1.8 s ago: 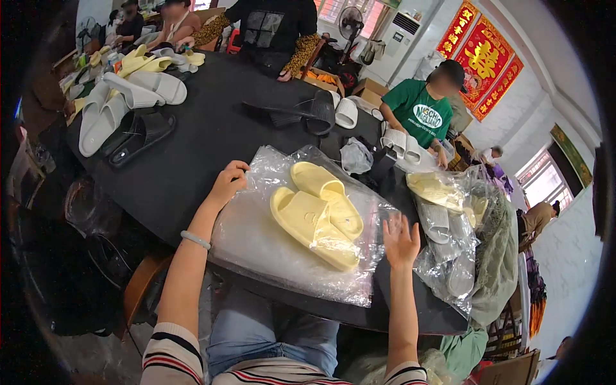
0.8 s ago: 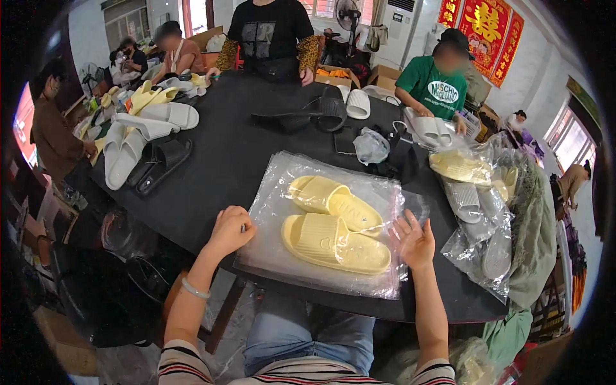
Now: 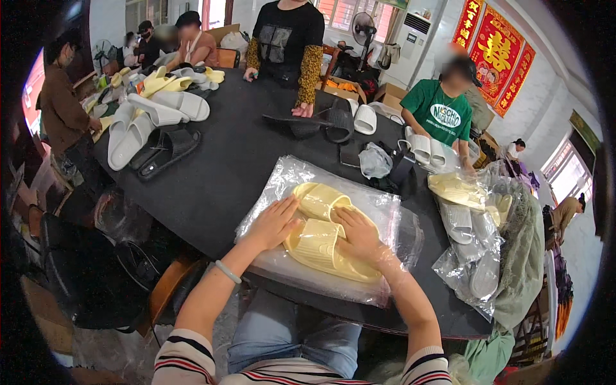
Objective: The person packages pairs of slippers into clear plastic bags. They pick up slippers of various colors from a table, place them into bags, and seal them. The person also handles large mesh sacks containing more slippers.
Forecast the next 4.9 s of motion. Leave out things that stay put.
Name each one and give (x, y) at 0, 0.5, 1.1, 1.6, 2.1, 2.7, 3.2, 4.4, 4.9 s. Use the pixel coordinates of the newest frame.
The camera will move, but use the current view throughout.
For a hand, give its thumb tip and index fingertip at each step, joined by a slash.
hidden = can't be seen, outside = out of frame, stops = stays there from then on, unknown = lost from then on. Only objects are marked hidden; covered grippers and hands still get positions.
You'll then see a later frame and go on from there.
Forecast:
pair of yellow slippers: (327, 229) (376, 233) (460, 253) (324, 216) (332, 224) (336, 224) (343, 222) (282, 185) (271, 178)
clear plastic bag: (332, 229) (322, 231) (315, 227) (315, 227) (325, 230) (321, 233) (321, 227) stops
left hand: (295, 220)/(293, 198) (303, 227)/(293, 200) (303, 225)/(295, 202) (290, 217)/(293, 199) (280, 216)/(289, 198) (278, 216)/(285, 198) (289, 225)/(286, 198) (238, 171)/(251, 162) (247, 188)/(245, 176)
right hand: (336, 238)/(336, 216) (383, 240)/(381, 228) (457, 255)/(462, 241) (351, 228)/(352, 211) (374, 226)/(375, 223) stops

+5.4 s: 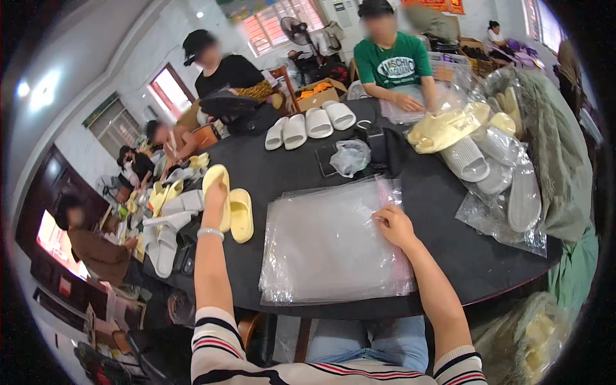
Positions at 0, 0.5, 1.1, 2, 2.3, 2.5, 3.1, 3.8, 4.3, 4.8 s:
pair of light grey slippers: (472, 164) (472, 164) (472, 164) (463, 155) (462, 152) (466, 149) (457, 162) (457, 167) (458, 162) (346, 214)
clear plastic bag: (474, 166) (474, 166) (474, 166) (462, 153) (462, 150) (467, 147) (460, 162) (460, 167) (466, 163) (335, 210)
left hand: (221, 188)/(217, 175) (248, 240)/(235, 228) (283, 220)/(278, 203) (308, 231)/(300, 216) stops
right hand: (377, 222)/(373, 216) (379, 223)/(375, 218) (374, 222)/(372, 218) (453, 167)/(469, 168) (448, 168)/(463, 164) (459, 163)/(474, 160) (470, 175)/(485, 185) (458, 175)/(478, 172) (475, 170)/(492, 164) (400, 185)/(398, 161)

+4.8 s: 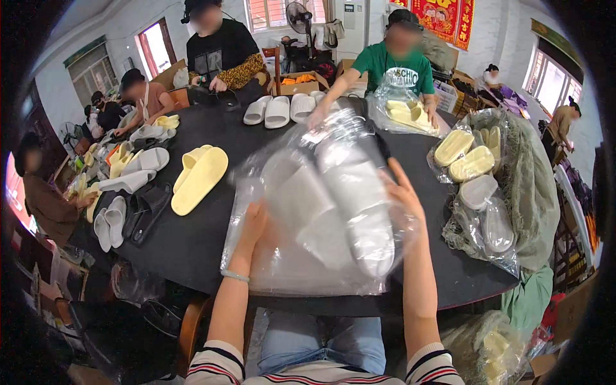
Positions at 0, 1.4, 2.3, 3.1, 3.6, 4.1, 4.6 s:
pair of light grey slippers: (332, 204) (316, 243) (316, 238) (310, 228) (310, 227) (322, 229) (319, 230)
clear plastic bag: (322, 197) (306, 246) (307, 239) (305, 227) (308, 231) (313, 232) (308, 235)
left hand: (267, 209)/(270, 204) (250, 200)/(260, 199) (242, 196)/(251, 193) (236, 196)/(243, 190) (235, 202)/(240, 200) (227, 254)/(223, 240) (230, 266)/(227, 249)
right hand: (392, 185)/(391, 163) (375, 212)/(383, 222) (380, 195)/(380, 206) (370, 210)/(375, 181) (381, 200)/(373, 205) (386, 225)/(382, 236) (382, 229)/(377, 225)

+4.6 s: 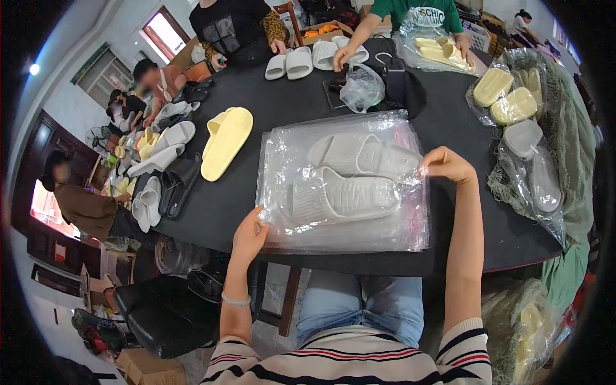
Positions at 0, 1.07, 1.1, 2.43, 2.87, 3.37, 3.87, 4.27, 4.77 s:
pair of light grey slippers: (354, 179) (332, 179) (333, 181) (324, 179) (321, 181) (231, 216) (229, 215) (227, 167) (225, 127)
left hand: (264, 225)/(260, 208) (296, 194)/(285, 175) (297, 194)/(284, 175) (276, 191)/(267, 179) (327, 182)/(316, 173) (226, 218)/(223, 213) (242, 269)/(226, 242) (238, 203)/(224, 187) (242, 142)/(228, 142)
right hand: (424, 176)/(418, 171) (348, 181)/(347, 168) (356, 180)/(355, 168) (389, 160)/(384, 158) (380, 172)/(378, 168) (376, 177)/(374, 173) (379, 178)/(376, 174) (378, 180)/(376, 175) (378, 184)/(376, 178)

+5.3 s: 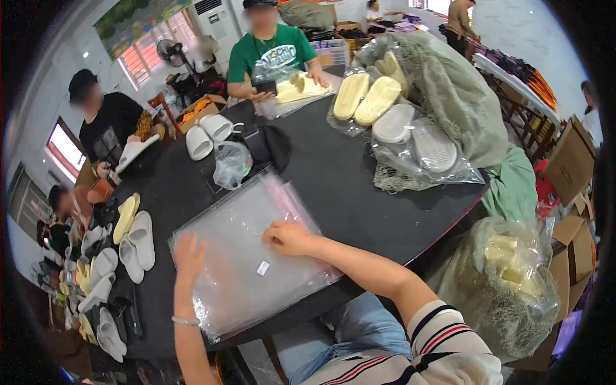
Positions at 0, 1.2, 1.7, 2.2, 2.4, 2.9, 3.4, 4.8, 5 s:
clear plastic bag: (431, 152) (430, 149) (383, 95) (266, 220) (244, 247) (224, 263) (232, 257) (226, 271) (234, 267)
right hand: (272, 244)/(269, 241) (447, 150)/(444, 145) (397, 18)/(377, 4) (196, 153)/(197, 157) (167, 209)/(167, 214) (239, 227)/(237, 222) (334, 246)/(337, 217) (325, 266)/(293, 272) (322, 268)/(294, 271)

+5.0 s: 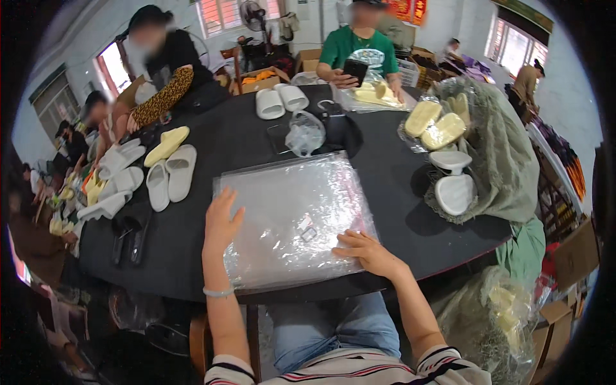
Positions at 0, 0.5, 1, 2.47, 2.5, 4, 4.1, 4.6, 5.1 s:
pair of pale grey slippers: (453, 183) (452, 183) (435, 163) (326, 213) (326, 213) (166, 232) (160, 230) (143, 223) (141, 220)
left hand: (242, 212)/(233, 193) (275, 241)/(268, 220) (276, 241)/(268, 221) (318, 230)/(323, 208) (314, 228)/(318, 209) (180, 261)/(164, 247) (173, 260)/(158, 247) (156, 247)/(143, 238) (176, 226)/(159, 216)
right hand: (360, 256)/(335, 250) (444, 213)/(460, 191) (468, 159)/(469, 140) (354, 182)/(346, 180) (353, 182)/(345, 181) (353, 188)/(347, 191) (352, 189)/(346, 192) (354, 189)/(348, 192) (358, 185)/(357, 175)

